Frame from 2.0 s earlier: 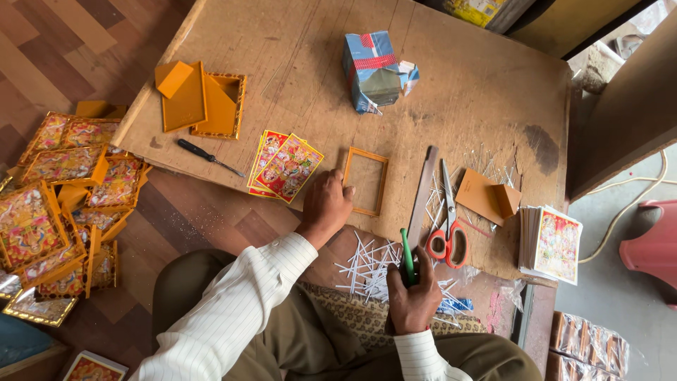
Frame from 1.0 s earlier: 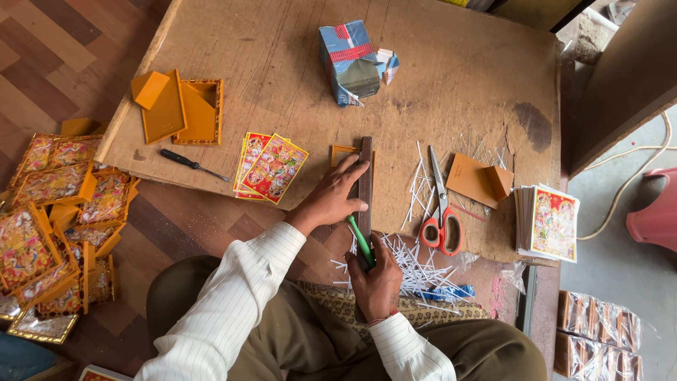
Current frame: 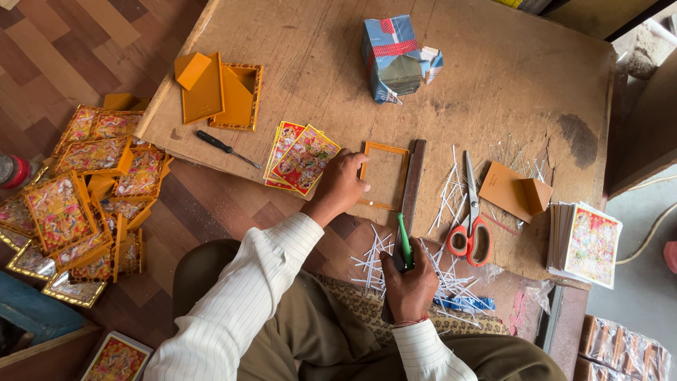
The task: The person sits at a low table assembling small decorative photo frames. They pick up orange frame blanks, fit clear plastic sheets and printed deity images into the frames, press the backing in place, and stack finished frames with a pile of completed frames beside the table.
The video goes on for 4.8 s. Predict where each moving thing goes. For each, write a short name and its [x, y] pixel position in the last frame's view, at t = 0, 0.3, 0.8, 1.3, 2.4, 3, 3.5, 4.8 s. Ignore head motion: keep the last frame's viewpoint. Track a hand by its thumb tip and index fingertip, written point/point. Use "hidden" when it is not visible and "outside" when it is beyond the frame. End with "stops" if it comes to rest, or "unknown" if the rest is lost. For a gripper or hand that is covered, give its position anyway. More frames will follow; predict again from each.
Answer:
green-handled glass cutter: [405, 242] [417, 241] [386, 244] [385, 241] [478, 256] [426, 234] [420, 201] [435, 162]
long dark brown ruler: [405, 228] [417, 225] [388, 227] [387, 226] [385, 230] [387, 231] stops
left hand: [367, 185]/[365, 159] [372, 182]/[371, 155] [399, 198]/[399, 161] [390, 211]/[397, 161] [386, 218]/[398, 162] [389, 217]/[400, 163] [388, 219]/[401, 163] [392, 221]/[407, 163]
right hand: [385, 254]/[409, 238] [393, 250]/[418, 239] [370, 256]/[397, 239] [368, 255]/[393, 238] [452, 242]/[446, 242] [413, 225]/[417, 213] [410, 193]/[411, 183] [423, 156]/[421, 155]

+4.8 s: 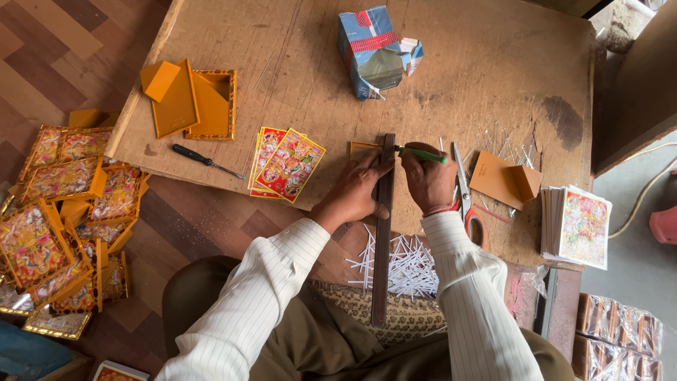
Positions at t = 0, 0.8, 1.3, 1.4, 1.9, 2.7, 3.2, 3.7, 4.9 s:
green-handled glass cutter: [422, 155] [421, 230] [408, 229] [422, 210] [433, 186] [475, 180] [471, 186] [467, 184] [454, 190]
long dark brown ruler: [383, 229] [384, 230] [403, 202] [425, 193] [425, 185] [423, 191] stops
orange photo frame with gold trim: [366, 171] [366, 171] [366, 171] [366, 171] [366, 171] [366, 171] [371, 177] [389, 164] [395, 163]
small clear sheet: hidden hidden [377, 176] [377, 176] [375, 178] [374, 174] [380, 177] [392, 163] [394, 163]
left hand: [383, 218]/[394, 158] [385, 217]/[392, 160] [374, 181]/[364, 149] [367, 184]/[354, 155] [372, 188]/[352, 155] [371, 166]/[375, 163] [369, 162]/[366, 143] [363, 145]/[365, 143] [370, 154]/[369, 151]
right hand: [409, 150]/[407, 149] [411, 223]/[407, 226] [400, 230]/[410, 216] [416, 214]/[422, 206] [406, 200]/[401, 203] [440, 183]/[442, 179] [442, 184]/[434, 182] [441, 180]/[433, 183] [415, 186]/[413, 187]

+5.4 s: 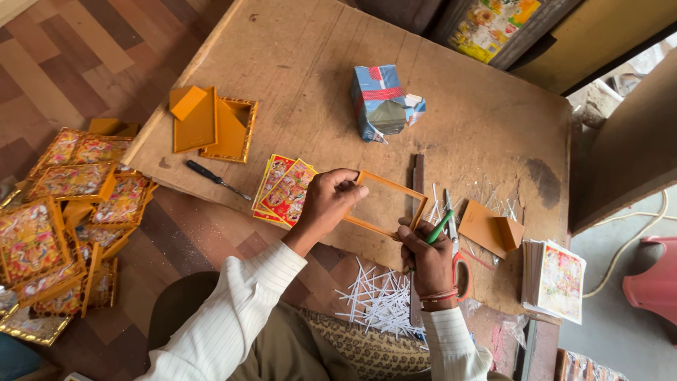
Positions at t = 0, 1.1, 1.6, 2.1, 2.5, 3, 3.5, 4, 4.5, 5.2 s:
green-handled glass cutter: [437, 230] [396, 206] stops
orange photo frame with gold trim: [384, 205] [382, 273] [367, 277] [353, 230] [344, 220] [344, 220] [348, 226] [348, 223] [346, 220] [343, 219]
small clear sheet: [384, 205] [382, 273] [367, 278] [353, 230] [344, 220] [344, 220] hidden hidden hidden hidden
printed deity card with white back: [290, 192] [290, 192] [290, 192] [298, 185] [296, 189] [349, 249] [352, 218] [350, 218] [348, 217] [345, 216]
orange frame backing with stand: [490, 229] [490, 229] [490, 229] [490, 229] [490, 229] [490, 229] [490, 229] [490, 229] [488, 222] [389, 216]
left hand: [363, 190]/[360, 183] [358, 254]/[356, 250] [348, 244]/[349, 242] [304, 211]/[303, 179] [294, 201]/[298, 198] [334, 215]/[330, 214] [330, 207]/[328, 202] [331, 204]/[330, 204] [334, 207]/[334, 196] [335, 204]/[334, 195]
right hand: [405, 228]/[403, 222] [411, 230]/[411, 234] [396, 261]/[413, 248] [381, 235]/[385, 231] [376, 247]/[393, 236] [390, 245]/[390, 239] [382, 217]/[392, 213] [368, 238]/[376, 231] [482, 219]/[505, 207] [406, 224]/[408, 210]

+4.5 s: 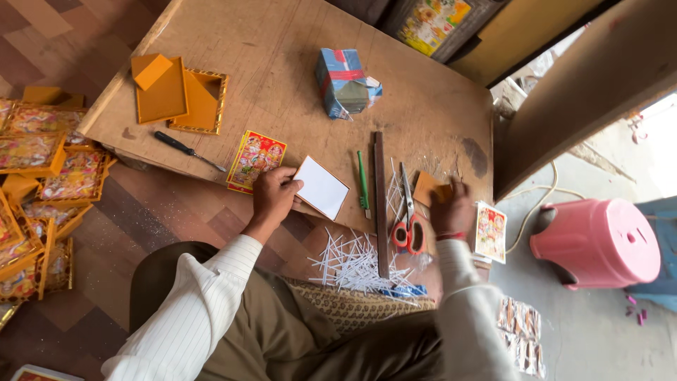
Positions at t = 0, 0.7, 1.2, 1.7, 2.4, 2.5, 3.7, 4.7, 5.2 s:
orange photo frame with gold trim: [318, 189] [316, 188] [310, 187] [320, 186] [311, 237] [311, 244] [316, 223] [333, 225] [326, 234]
printed deity card with white back: [319, 187] [317, 186] [309, 180] hidden hidden hidden hidden [334, 224] [326, 234]
orange frame backing with stand: [434, 192] [355, 185] [337, 186] [326, 184] [314, 236] [314, 243] [318, 222] hidden hidden
left hand: [301, 182]/[300, 173] [303, 179]/[301, 171] [309, 177]/[308, 170] [314, 176]/[311, 168] [338, 214]/[341, 204] [338, 223]/[343, 213] [325, 191]/[325, 188] [318, 184]/[332, 197] [323, 188]/[327, 204]
right hand: [428, 191]/[446, 180] [368, 194]/[369, 183] [354, 194]/[362, 184] [347, 191]/[355, 184] [359, 223]/[350, 221] [360, 234]/[351, 232] [354, 222]/[344, 216] [371, 231]/[368, 214] [362, 234]/[353, 228]

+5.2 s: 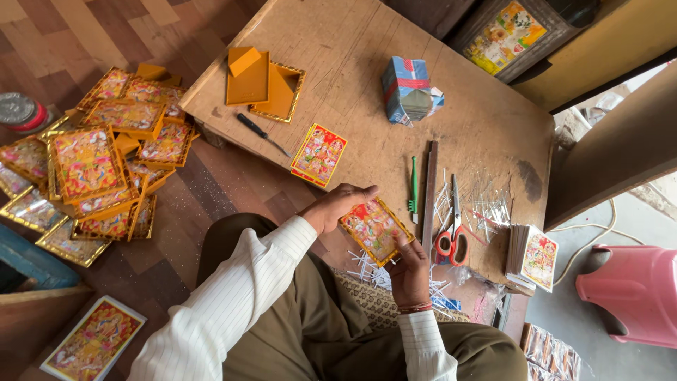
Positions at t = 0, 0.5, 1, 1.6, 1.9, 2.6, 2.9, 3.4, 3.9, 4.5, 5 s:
orange photo frame with gold trim: [376, 230] [376, 220] [373, 221] [368, 223] [367, 220] [366, 219] [360, 217] [289, 147] [122, 122] [156, 127] [156, 127]
printed deity card with white back: [376, 230] [376, 220] [373, 221] [368, 223] [367, 220] [366, 219] [360, 217] [289, 147] [122, 122] [156, 127] [156, 127]
left hand: [375, 188]/[376, 205] [366, 176]/[376, 186] [370, 187]/[373, 194] [365, 189]/[367, 193] [362, 183]/[365, 192] [360, 182]/[363, 192] [353, 183]/[357, 190] [262, 120]/[267, 120] [73, 83]/[71, 83] [237, 154]/[239, 156] [337, 241]/[335, 235]
right hand: [406, 239]/[397, 232] [391, 245]/[381, 238] [391, 248]/[384, 245] [384, 248]/[378, 247] [381, 249]/[376, 246] [381, 248]/[377, 244] [383, 247]/[376, 242] [375, 239]/[369, 241] [372, 237]/[365, 236] [372, 234]/[365, 234] [366, 227]/[362, 225]

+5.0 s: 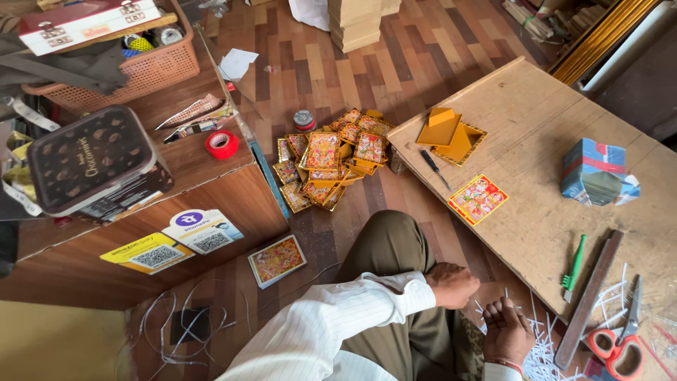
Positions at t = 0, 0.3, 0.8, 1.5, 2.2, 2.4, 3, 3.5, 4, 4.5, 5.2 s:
orange frame backing with stand: [439, 127] [439, 127] [439, 127] [439, 127] [439, 127] [439, 127] [439, 127] [439, 127] [438, 128] [440, 112] [550, 317]
left hand: [472, 296]/[473, 289] [508, 305]/[505, 294] [488, 299]/[486, 290] [462, 283]/[463, 276] [461, 269]/[457, 264] [457, 269]/[454, 263] unknown
right hand: [509, 300]/[504, 298] [526, 309]/[525, 306] outside outside outside outside outside [631, 380]/outside [600, 357]/[607, 363] [603, 354]/[609, 355] [586, 341]/[588, 327]

